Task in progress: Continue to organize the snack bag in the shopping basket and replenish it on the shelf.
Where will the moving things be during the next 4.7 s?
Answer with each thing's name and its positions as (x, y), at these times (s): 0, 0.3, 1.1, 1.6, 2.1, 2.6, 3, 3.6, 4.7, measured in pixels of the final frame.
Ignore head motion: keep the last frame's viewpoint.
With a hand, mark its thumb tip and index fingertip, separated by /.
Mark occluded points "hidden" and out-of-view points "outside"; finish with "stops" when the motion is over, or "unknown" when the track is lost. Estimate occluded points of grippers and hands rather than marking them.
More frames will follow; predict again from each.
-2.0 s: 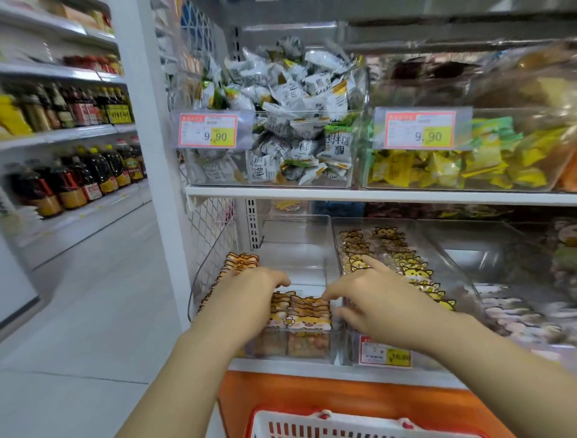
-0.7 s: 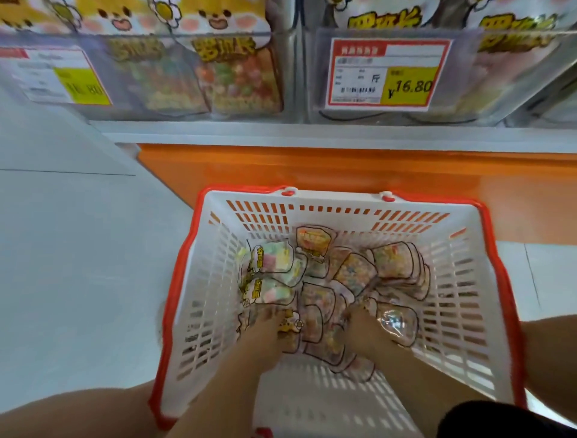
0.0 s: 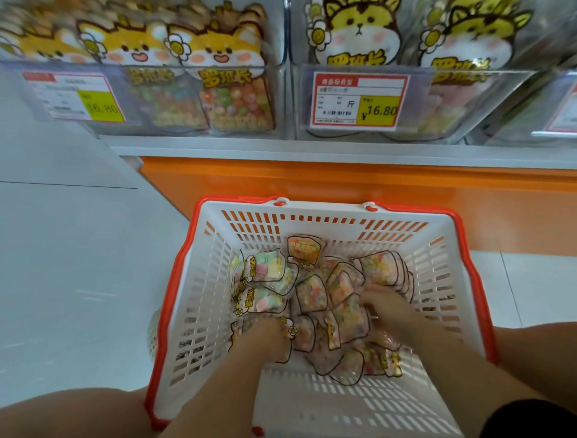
stack of orange dog-print candy bags: (348, 321) (356, 281) (299, 243) (355, 280) (330, 251) (295, 269) (307, 267) (306, 260) (298, 192)
left hand: (285, 340)/(281, 340) (323, 295)/(328, 311) (308, 240)/(340, 230) (359, 291)/(342, 221) (328, 263)/(329, 234) (299, 271)/(278, 249) (310, 271)/(303, 261) (298, 248)/(288, 228) (305, 253)/(285, 162)
right hand: (355, 306)/(365, 305) (376, 273)/(364, 266) (368, 336)/(346, 290) (350, 279)/(342, 251) (377, 217)/(345, 219) (370, 322)/(367, 307) (375, 356)/(373, 327) (365, 249)/(384, 273) (313, 211)/(301, 141)

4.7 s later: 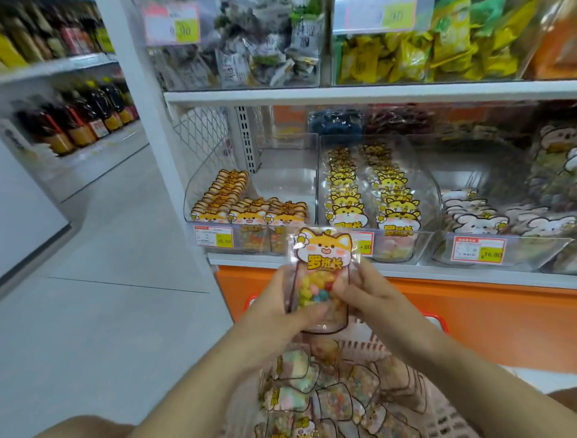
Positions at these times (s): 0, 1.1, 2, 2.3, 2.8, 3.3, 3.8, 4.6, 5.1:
stack of orange dog-print candy bags: (322, 281) (264, 175) (257, 182) (257, 189) (260, 198) stops
left hand: (325, 310)/(316, 268) (226, 187)/(241, 166) (228, 191)/(240, 191) unknown
right hand: (328, 287)/(323, 259) (276, 183)/(265, 170) (270, 189)/(255, 176) (258, 204)/(256, 192) (248, 205)/(262, 197) (264, 183)/(267, 200) (254, 195)/(263, 215) (258, 182)/(260, 173) (358, 323)/(345, 304)

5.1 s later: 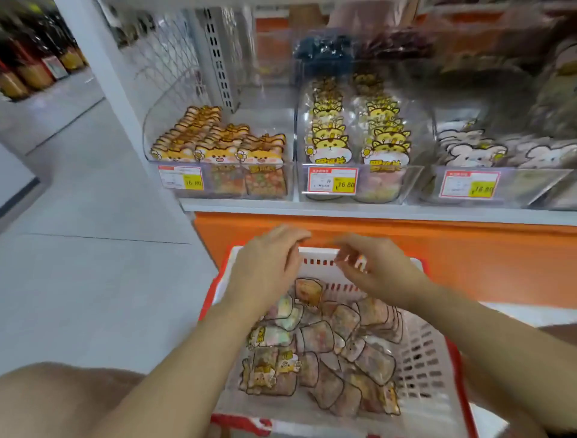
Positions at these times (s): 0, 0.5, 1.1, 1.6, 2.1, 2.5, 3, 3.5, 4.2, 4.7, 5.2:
stack of orange dog-print candy bags: (371, 312) (371, 312) (372, 319) (363, 304) (321, 296) (322, 299) (299, 320) (298, 318) (315, 279) (289, 216) (263, 190)
left hand: (296, 247)/(312, 237) (289, 348)/(293, 329) (282, 364)/(284, 341) (325, 327)/(325, 328) (315, 303)/(311, 289) (309, 295)/(303, 301) (300, 322)/(294, 319) (300, 325)/(293, 316) (291, 265)/(299, 266) (301, 229)/(294, 203) (269, 202)/(257, 156)
right hand: (339, 267)/(326, 248) (385, 326)/(378, 308) (380, 335)/(378, 324) (378, 312)/(383, 312) (325, 319)/(327, 297) (347, 296)/(356, 295) (370, 323)/(379, 311) (365, 321)/(371, 319) (304, 314)/(308, 290) (300, 230)/(294, 193) (261, 153)/(292, 146)

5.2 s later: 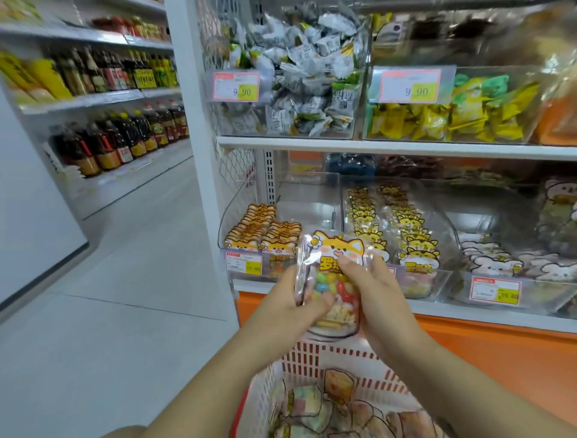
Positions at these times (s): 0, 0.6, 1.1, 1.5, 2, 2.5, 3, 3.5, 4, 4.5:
stack of orange dog-print candy bags: (332, 286) (297, 188) (295, 202) (298, 201) (297, 199) (293, 197) (294, 204) (290, 210) (287, 220) (288, 221)
left hand: (335, 296)/(327, 259) (281, 204)/(284, 173) (257, 223)/(275, 211) (256, 223)/(273, 217) (260, 220)/(273, 213) (263, 221)/(275, 214) (263, 220)/(275, 213) (263, 221)/(275, 214) (264, 217)/(274, 207) (271, 221)/(281, 215)
right hand: (330, 257)/(345, 248) (305, 202)/(295, 182) (304, 209)/(296, 193) (306, 208)/(299, 190) (305, 205)/(297, 186) (300, 203)/(294, 184) (301, 209)/(294, 190) (293, 222)/(288, 207) (278, 225)/(286, 220) (295, 209)/(294, 222)

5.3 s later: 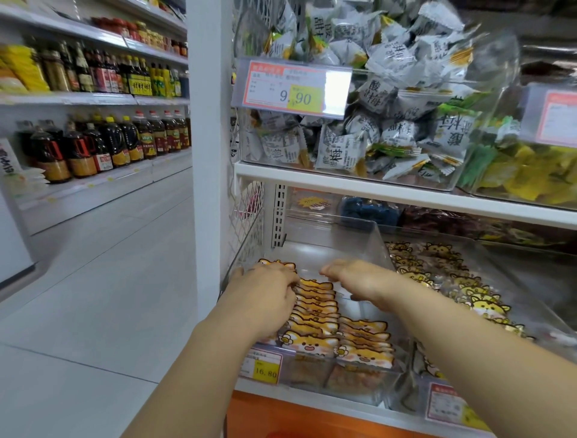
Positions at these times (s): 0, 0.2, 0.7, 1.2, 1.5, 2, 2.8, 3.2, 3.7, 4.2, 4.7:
tiger-print bag of multicolored marshmallows: hidden hidden hidden outside outside outside outside outside (559, 409) (539, 330) (480, 325)
tiger-print bag of green marshmallows: hidden hidden outside outside outside outside outside outside (499, 395) (440, 412) outside
left hand: (289, 286)/(303, 274) (309, 291)/(321, 276) outside outside outside outside outside outside (564, 416)/(508, 368) (445, 426)/(444, 395) outside/(432, 431)
right hand: (321, 269)/(319, 273) (337, 282)/(329, 268) outside outside outside outside outside outside outside (571, 340)/(566, 315) (504, 334)/(490, 309)

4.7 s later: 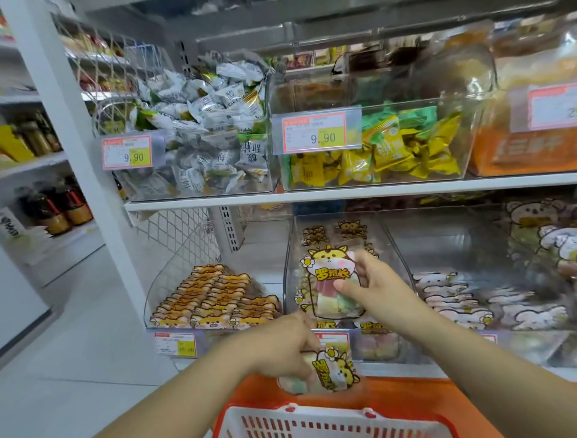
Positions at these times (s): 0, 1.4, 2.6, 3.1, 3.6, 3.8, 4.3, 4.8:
tiger-print bag of multicolored marshmallows: (334, 283) (316, 307) (319, 317) (318, 317) (318, 317) (318, 314) (328, 317) (334, 321)
tiger-print bag of green marshmallows: (317, 372) (307, 355) (324, 344) (362, 270) (371, 274) (373, 274) (382, 265) (388, 267)
left hand: (316, 379)/(296, 365) (296, 366)/(302, 355) (318, 356)/(312, 350) (341, 274)/(341, 255) (319, 285)/(319, 287) (326, 325)/(312, 310) (326, 323)/(311, 319) (329, 323)/(323, 316)
right hand: (328, 285)/(332, 269) (320, 318)/(342, 315) (347, 319)/(335, 324) (376, 259)/(376, 268) (362, 256)/(360, 239) (330, 286)/(320, 284) (331, 298)/(338, 295) (328, 300)/(334, 296)

